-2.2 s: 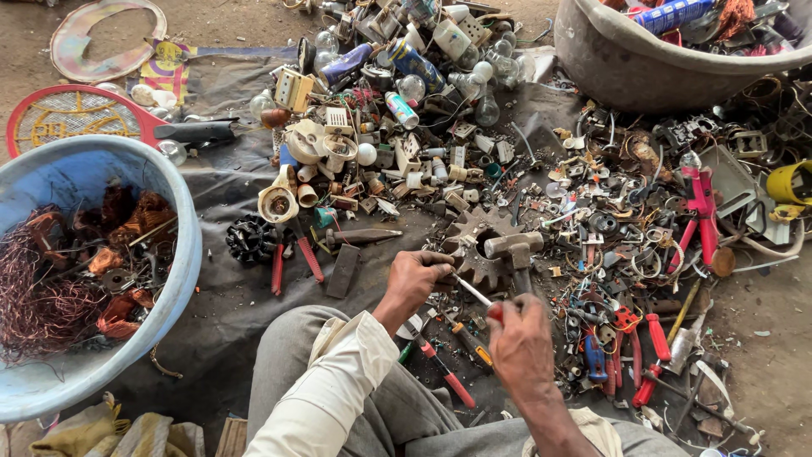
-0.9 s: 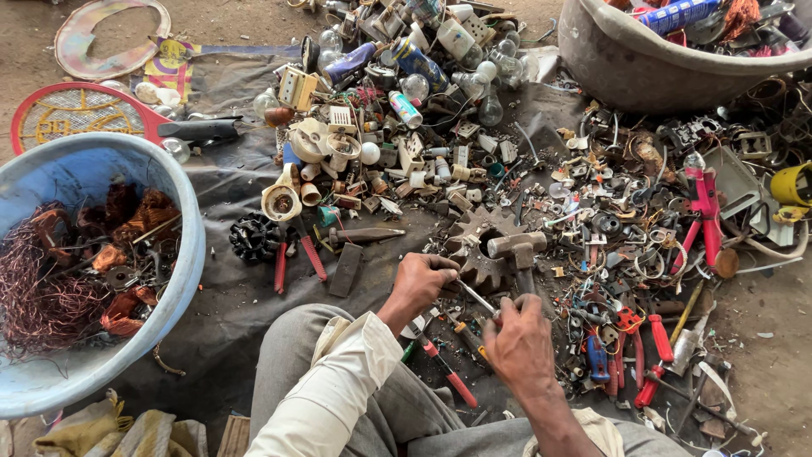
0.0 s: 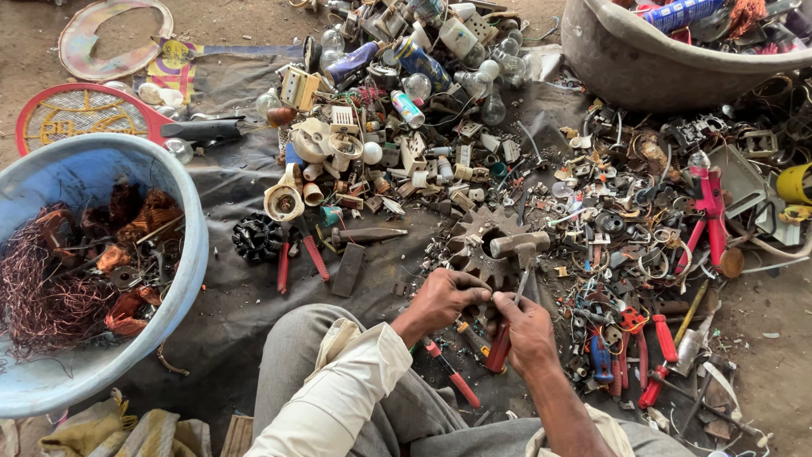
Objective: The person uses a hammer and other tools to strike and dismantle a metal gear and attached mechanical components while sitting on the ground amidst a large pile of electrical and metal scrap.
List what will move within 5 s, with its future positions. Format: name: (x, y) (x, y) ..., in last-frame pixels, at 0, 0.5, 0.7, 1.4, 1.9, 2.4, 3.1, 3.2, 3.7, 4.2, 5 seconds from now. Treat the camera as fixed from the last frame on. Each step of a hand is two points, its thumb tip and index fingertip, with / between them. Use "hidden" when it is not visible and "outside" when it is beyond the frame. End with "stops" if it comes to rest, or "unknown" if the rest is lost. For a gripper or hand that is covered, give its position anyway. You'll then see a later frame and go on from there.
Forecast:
steel hammer: (527, 263) (527, 263) (527, 263) (527, 263) (527, 263) (527, 263) (527, 263) (527, 263) (527, 263) (535, 274) (548, 272)
red-handled screwdriver: (505, 328) (510, 300) (501, 302) (514, 290) (481, 310) (520, 276) (522, 292) (522, 294) (489, 339) (454, 367) (454, 367)
small dark metal component: (490, 298) (477, 288) (457, 266) hidden hidden hidden hidden hidden hidden hidden hidden
left hand: (486, 292)/(488, 292) (478, 282)/(473, 297) (460, 258)/(464, 274) (259, 220)/(259, 215) (377, 227)/(378, 220) (455, 221)/(451, 213) (174, 199)/(146, 195) (88, 203)/(29, 216) (303, 265)/(294, 252) (356, 183)/(345, 187) (479, 244)/(480, 244)
right hand: (500, 295)/(494, 299) (489, 299)/(490, 294) (484, 295)/(485, 287) (496, 289)/(495, 284) (480, 314)/(484, 307) (509, 277)/(507, 279) (510, 294)/(513, 291) (509, 297)/(513, 293) (492, 345)/(496, 332) (522, 312)/(551, 295) (522, 297)/(522, 298)

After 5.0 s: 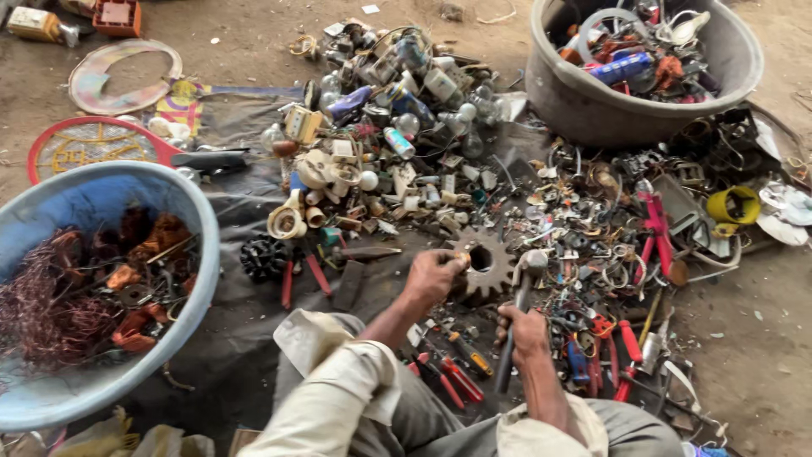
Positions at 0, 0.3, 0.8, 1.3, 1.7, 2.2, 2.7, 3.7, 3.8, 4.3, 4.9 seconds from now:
steel hammer: (525, 287) (523, 282) (492, 270) (488, 273) (494, 275) (490, 277) (504, 270) (486, 270) (474, 273) (494, 292) (501, 276)
small copper coil component: (462, 259) (448, 273) (450, 268) (452, 266) (449, 266) (449, 266) (448, 268) (447, 273) (447, 274) (454, 272) (463, 294)
left hand: (466, 260)/(466, 261) (447, 274)/(444, 270) (447, 280)/(448, 271) (448, 277)/(449, 272) (426, 267)/(423, 263) (407, 254)/(399, 246) (440, 263)/(434, 256) (439, 268)/(435, 268) (439, 267)/(436, 270) (454, 262)/(454, 253) (464, 281)/(466, 286)
right hand: (504, 310)/(504, 311) (503, 308)/(507, 309) (481, 289)/(482, 295) (478, 294)/(478, 299) (486, 298)/(487, 298) (481, 298)/(482, 296) (489, 286)/(490, 302) (478, 288)/(482, 288) (464, 286)/(470, 288) (489, 306)/(510, 300) (470, 294)/(468, 289)

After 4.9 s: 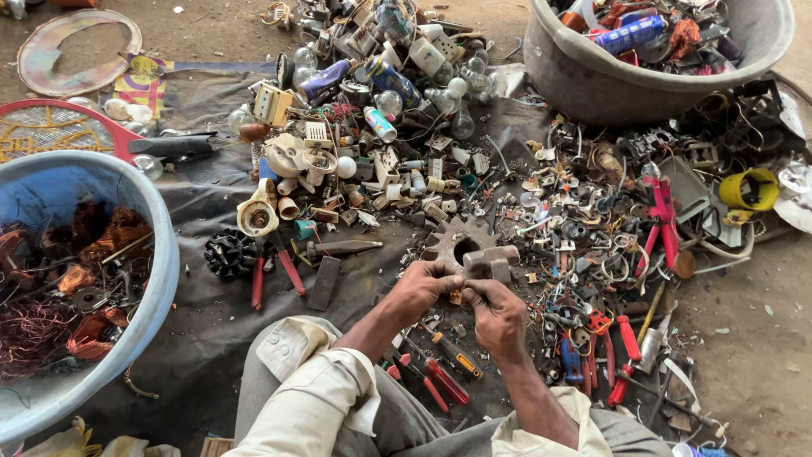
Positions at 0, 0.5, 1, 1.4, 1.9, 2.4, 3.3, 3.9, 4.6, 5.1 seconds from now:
steel hammer: (499, 273) (499, 273) (499, 273) (499, 273) (492, 284) (480, 273) (472, 266) (483, 262) (481, 262) (492, 279)
small copper coil component: (458, 293) (458, 294) (453, 294) (459, 279) (447, 275) (443, 266) (441, 265) (443, 264) (443, 264) (437, 256)
left hand: (460, 277)/(462, 282) (460, 293)/(455, 297) (460, 283)/(455, 293) (452, 275)/(457, 278) (439, 278)/(444, 270) (444, 267)/(446, 260) (432, 260)/(432, 255) (433, 261)/(433, 258) (434, 261)/(432, 257) (429, 247)/(432, 246)
right hand: (466, 292)/(464, 286) (463, 303)/(461, 307) (455, 300)/(456, 300) (475, 283)/(475, 279) (480, 294)/(484, 296) (476, 310)/(501, 281) (472, 304)/(490, 275) (479, 296)/(500, 266) (482, 293)/(504, 260) (486, 304)/(495, 287)

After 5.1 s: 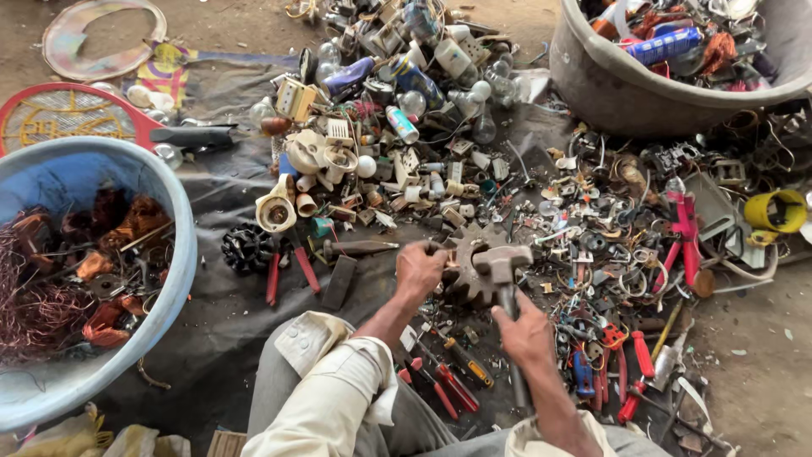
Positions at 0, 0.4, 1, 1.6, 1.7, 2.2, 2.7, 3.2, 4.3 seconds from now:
steel hammer: (505, 286) (509, 279) (524, 300) stops
red and black pliers: (425, 377) (425, 377) (440, 385) (437, 382) (459, 384) (468, 351) (463, 351) (464, 347) (503, 370)
small copper coil component: (450, 260) (445, 260) (426, 274) (436, 277) (431, 270) (435, 268) (440, 265) (451, 267) (441, 274)
left hand: (442, 251)/(446, 249) (445, 256)/(449, 247) (422, 271)/(424, 265) (434, 272)/(439, 265) (429, 268)/(434, 259) (432, 270)/(440, 259) (437, 269)/(441, 259) (446, 271)/(452, 266) (438, 281)/(442, 280)
right hand: (497, 311)/(507, 293) (491, 306)/(510, 295) (456, 375)/(455, 371) (440, 381)/(445, 373) (457, 374)/(454, 362) (461, 367)/(460, 341) (451, 364)/(448, 344) (460, 369)/(451, 341) (512, 395)/(491, 362)

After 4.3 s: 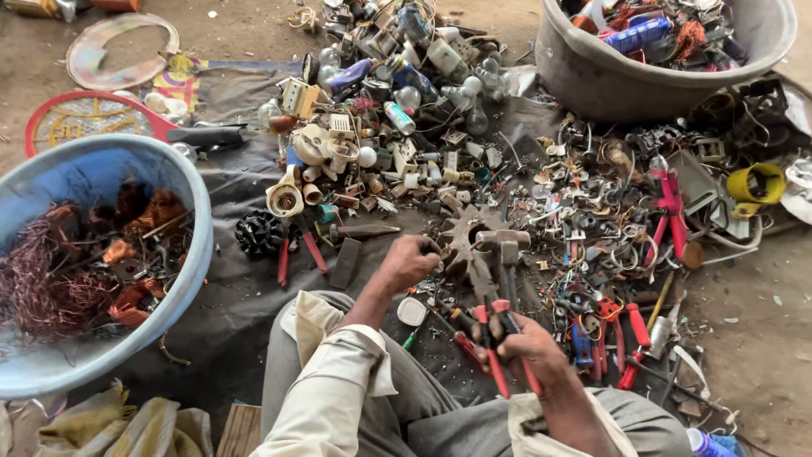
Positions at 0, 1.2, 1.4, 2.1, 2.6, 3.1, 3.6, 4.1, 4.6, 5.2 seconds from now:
red and black pliers: (494, 317) (465, 325) (464, 325) (448, 345) (432, 352) stops
small brass and copper part: hidden hidden (121, 233) (412, 255) (447, 282) (458, 314) (459, 314) (456, 302) (464, 295) (462, 306)
left hand: (435, 257)/(439, 257) (274, 215)/(268, 208) (137, 229)/(125, 227) (418, 266)/(428, 251) (445, 291)/(453, 262) (453, 328)/(461, 338) (451, 329)/(464, 330) (453, 315)/(467, 310) (451, 292)/(462, 290) (459, 298)/(460, 303)
right hand: (506, 352)/(486, 325) (469, 350)/(462, 340) (466, 346)/(460, 339) (460, 364)/(443, 343) (475, 296)/(475, 289) (474, 308)/(472, 297) (469, 299)/(463, 295) (465, 311)/(462, 296) (473, 306)/(470, 300) (462, 314)/(463, 289)

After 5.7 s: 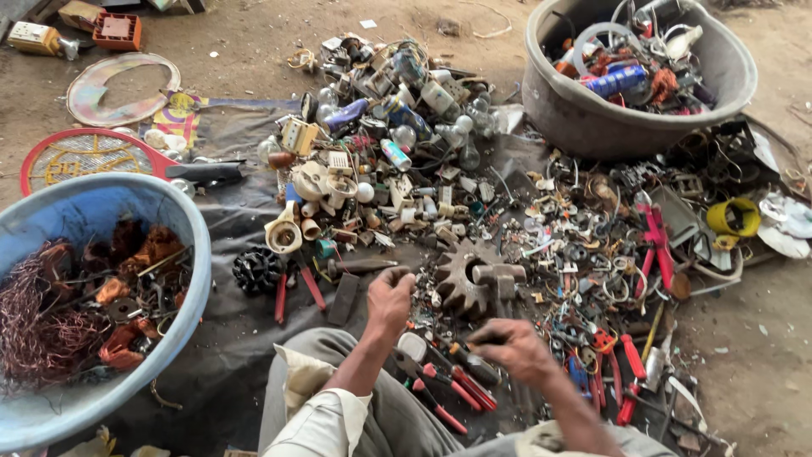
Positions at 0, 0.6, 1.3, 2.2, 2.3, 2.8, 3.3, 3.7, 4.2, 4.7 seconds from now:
steel hammer: (504, 292) (504, 292) (504, 292) (496, 288) (496, 284) (486, 279) (568, 323) (516, 274) (487, 293) (613, 347)
white and teal cylinder: (395, 155) (395, 155) (408, 188) (443, 270) stops
left hand: (413, 277)/(414, 274) (415, 269)/(414, 267) (405, 263)/(413, 268) (442, 287)/(427, 280) (442, 287)/(427, 280) (442, 290)/(427, 284) (443, 290)/(427, 286) (446, 280)/(429, 277) (430, 278)/(437, 266) (432, 281)/(437, 271)
right hand: (479, 349)/(473, 344) (459, 221)/(463, 220) (431, 213)/(432, 216) (483, 307)/(480, 318) (489, 312)/(489, 316) (481, 316)/(488, 326) (492, 305)/(493, 312) (502, 306)/(502, 319) (485, 320)/(499, 321) (546, 334)/(527, 317)

